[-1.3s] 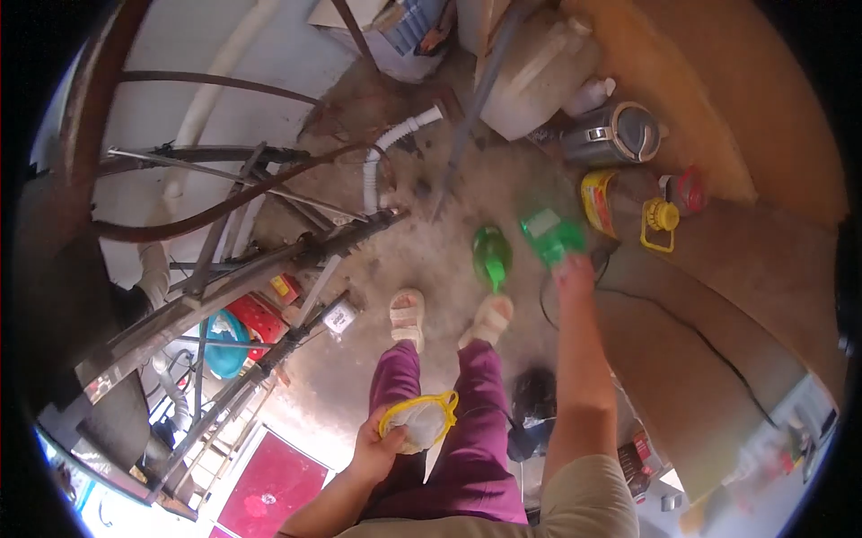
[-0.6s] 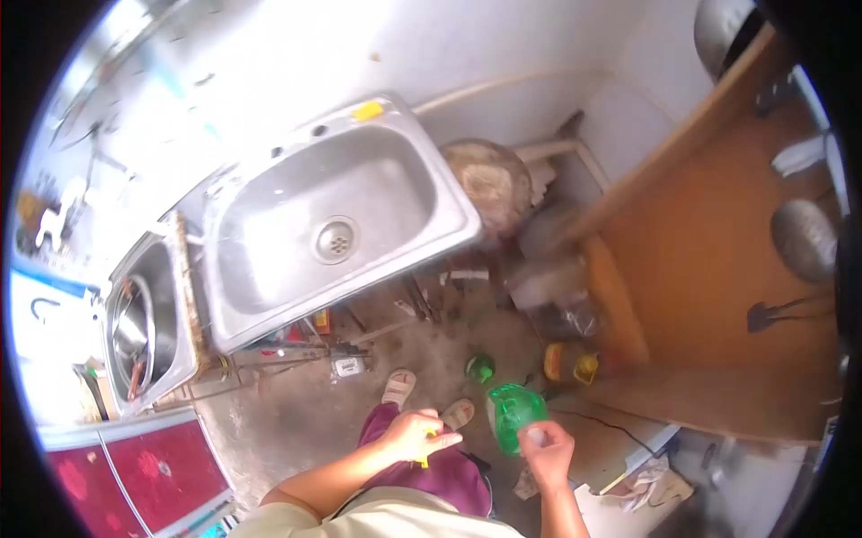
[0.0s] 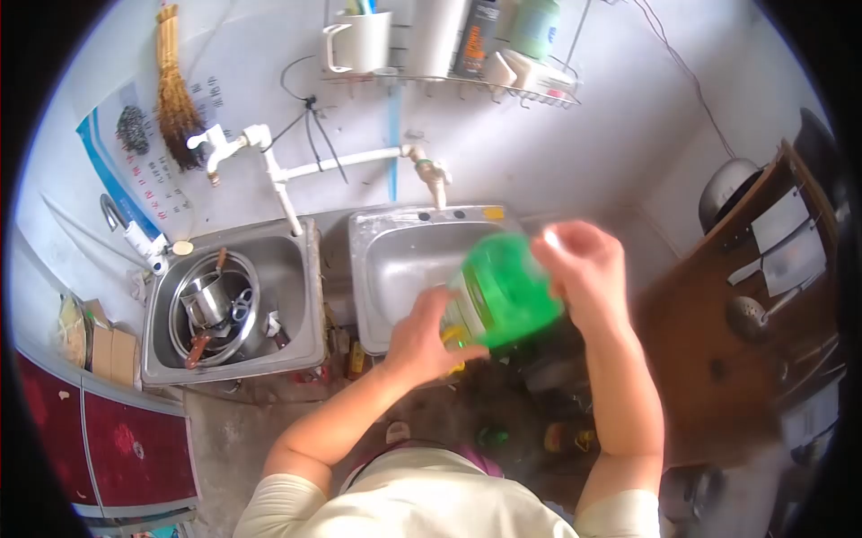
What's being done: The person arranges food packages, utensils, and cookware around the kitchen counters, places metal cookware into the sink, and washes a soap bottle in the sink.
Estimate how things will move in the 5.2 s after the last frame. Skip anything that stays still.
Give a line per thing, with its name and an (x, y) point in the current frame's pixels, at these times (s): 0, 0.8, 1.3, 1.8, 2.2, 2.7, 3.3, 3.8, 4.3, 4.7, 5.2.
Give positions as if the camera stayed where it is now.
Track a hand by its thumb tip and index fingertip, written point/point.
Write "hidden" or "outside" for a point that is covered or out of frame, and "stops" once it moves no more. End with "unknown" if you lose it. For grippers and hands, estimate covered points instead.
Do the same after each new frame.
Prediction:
green soap bottle with white pump: (505, 291) (420, 275) (429, 265) (425, 267) (424, 266) (427, 263) (438, 273) (464, 268) (473, 269) stops
left hand: (478, 350)/(454, 290) (439, 296)/(401, 250) (448, 282)/(416, 241) (446, 282)/(417, 240) (448, 283)/(398, 246) (443, 280)/(399, 246) (443, 293)/(431, 258) (480, 278)/(455, 245) (481, 272)/(468, 256) (489, 268)/(481, 245) (491, 271)/(472, 240)
right hand: (536, 240)/(544, 241) (419, 246)/(427, 241) (438, 253)/(431, 238) (432, 263)/(435, 241) (422, 257)/(435, 242) (420, 254)/(432, 242) (430, 254)/(440, 247) (455, 245)/(470, 247) (475, 254)/(478, 245) (481, 253)/(492, 247) (486, 257)/(481, 227)

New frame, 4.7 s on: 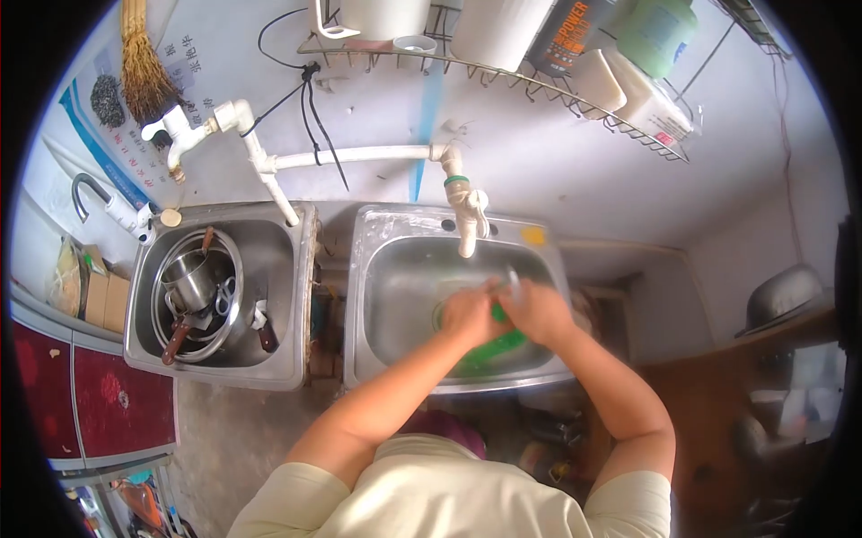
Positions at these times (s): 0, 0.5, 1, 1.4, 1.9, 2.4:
green soap bottle with white pump: (498, 325) (496, 323) (464, 330) (384, 273) (366, 203) (380, 211)
left hand: (509, 323)/(506, 290) (510, 330)/(498, 283) (482, 355)/(442, 294) (419, 306)/(347, 228) (393, 237)/(330, 171) (411, 255)/(341, 201)
right hand: (504, 308)/(519, 298) (509, 317)/(512, 276) (456, 309)/(461, 308) (374, 224)/(388, 237) (365, 136)/(375, 156) (386, 164)/(402, 160)

